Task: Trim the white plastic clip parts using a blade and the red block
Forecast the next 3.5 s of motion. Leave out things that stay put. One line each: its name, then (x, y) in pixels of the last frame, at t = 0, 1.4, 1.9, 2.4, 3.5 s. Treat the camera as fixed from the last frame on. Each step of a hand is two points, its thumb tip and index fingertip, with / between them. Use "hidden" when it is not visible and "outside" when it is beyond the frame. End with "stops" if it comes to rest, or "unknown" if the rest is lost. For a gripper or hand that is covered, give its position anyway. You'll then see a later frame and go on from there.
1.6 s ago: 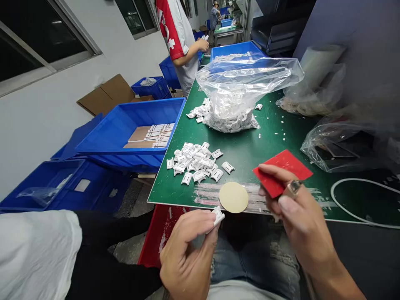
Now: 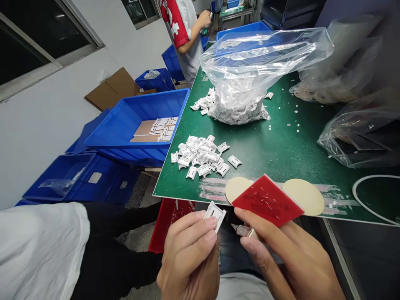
red sanding block: (267, 201) (261, 200) (261, 198) (269, 190) (260, 201)
utility knife: (246, 232) (244, 231) (245, 226) (261, 212) (253, 239)
white plastic clip: (214, 217) hidden (219, 218) (218, 221) (230, 234)
right hand: (220, 235)/(218, 195) (249, 234)/(234, 214) (248, 231)/(235, 213) (251, 212)/(242, 196) (239, 259)/(262, 250)

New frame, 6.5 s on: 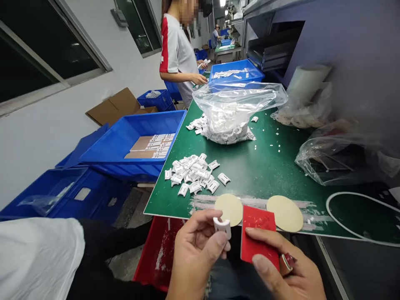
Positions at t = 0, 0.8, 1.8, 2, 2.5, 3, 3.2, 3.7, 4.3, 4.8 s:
red sanding block: (259, 233) (251, 234) (246, 223) (243, 221) (244, 219) (258, 207) (255, 213) (244, 226) (245, 217) (245, 220)
utility knife: (286, 264) (274, 285) (237, 257) (234, 252) (237, 248) (248, 230) (248, 234) (244, 256) (235, 255) (236, 257)
white plastic clip: (222, 227) (221, 251) (215, 238) (217, 241) (217, 239) (218, 251) (209, 241) (220, 242) (218, 247) (220, 245)
left hand: (224, 229)/(218, 218) (224, 250)/(210, 252) (213, 254)/(216, 254) (212, 256)/(216, 257) (214, 253)/(216, 255) (225, 251)/(212, 259) (217, 236)/(204, 230) (222, 240)/(212, 255) (228, 260)/(217, 262) (226, 258)/(220, 261)
right hand: (245, 258)/(245, 238) (236, 254)/(230, 248) (234, 262)/(224, 229) (235, 257)/(224, 227) (236, 256)/(226, 225) (250, 234)/(241, 219) (253, 239)/(240, 239) (232, 262)/(251, 274) (219, 272)/(248, 273) (220, 266)/(246, 269)

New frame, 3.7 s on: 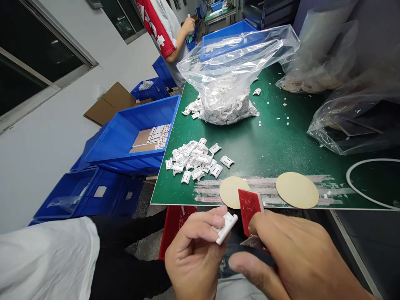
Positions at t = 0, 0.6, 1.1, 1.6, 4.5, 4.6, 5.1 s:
red sanding block: (251, 209) (251, 200) (252, 202) (255, 212) (248, 171) (228, 204) (263, 190)
utility knife: (253, 242) (243, 241) (244, 241) (270, 243) (273, 192) (259, 221) (301, 210)
white plastic clip: (226, 227) (224, 233) (226, 231) (225, 227) (220, 221) (214, 220) (198, 219)
left hand: (228, 226)/(218, 242) (235, 246)/(223, 248) (233, 244)/(227, 247) (225, 226)/(212, 223) (219, 224)/(185, 216) (217, 224)/(182, 220) (201, 216)/(191, 212)
right hand: (238, 252)/(262, 258) (223, 263)/(259, 257) (226, 254)/(257, 252) (252, 249)/(267, 264) (245, 208)/(240, 195) (235, 238)/(234, 220) (268, 197)/(260, 188)

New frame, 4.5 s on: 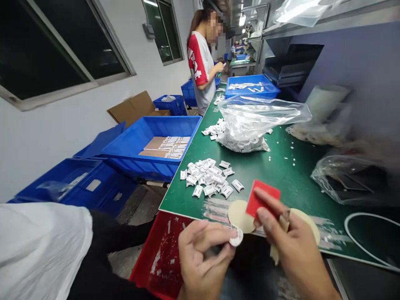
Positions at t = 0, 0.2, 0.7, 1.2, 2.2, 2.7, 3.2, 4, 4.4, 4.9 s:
red sanding block: (262, 198) (244, 223) (274, 218) (270, 221) (261, 228) (262, 203) (273, 198) (252, 256) (250, 263) (272, 224)
utility knife: (283, 222) (272, 243) (307, 243) (296, 245) (274, 250) (292, 228) (300, 219) (295, 253) (292, 250) (315, 246)
white plastic clip: (236, 237) (230, 235) (214, 232) (217, 235) (224, 241) (233, 260) (244, 287) hidden hidden (231, 247)
left hand: (232, 240)/(206, 225) (232, 239)/(205, 228) (218, 229)/(206, 224) (231, 246)/(204, 244) (223, 241)/(221, 242) unknown
right hand: (258, 230)/(252, 219) (251, 254)/(247, 239) (279, 224)/(269, 216) unknown

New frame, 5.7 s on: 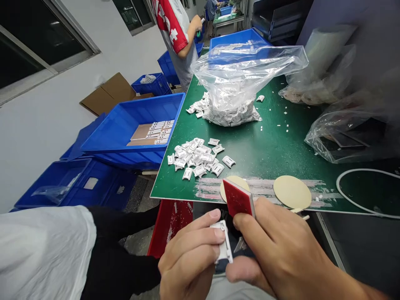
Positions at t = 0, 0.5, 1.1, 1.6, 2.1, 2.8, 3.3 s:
red sanding block: (239, 200) (242, 193) (242, 188) (241, 189) (241, 198) (246, 196) (244, 202)
utility knife: (242, 245) (240, 235) (239, 225) (238, 224) (239, 237) (239, 234) (240, 241)
left hand: (223, 250)/(217, 252) (228, 255)/(219, 256) (226, 257)/(221, 256) (223, 257)/(221, 255) (231, 253)/(221, 253) (241, 254)/(222, 252) (236, 253)/(221, 252)
right hand: (229, 282)/(239, 239) (229, 273)/(237, 229) (228, 278)/(238, 225) (228, 269)/(241, 227) (232, 270)/(242, 241) (232, 265)/(235, 227) (231, 262)/(240, 241)

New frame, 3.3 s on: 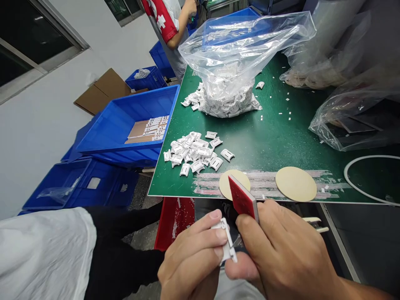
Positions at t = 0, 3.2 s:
red sanding block: (243, 198) (259, 176)
utility knife: (239, 242) (293, 200)
right hand: (228, 268)/(240, 240) (262, 188)/(254, 168)

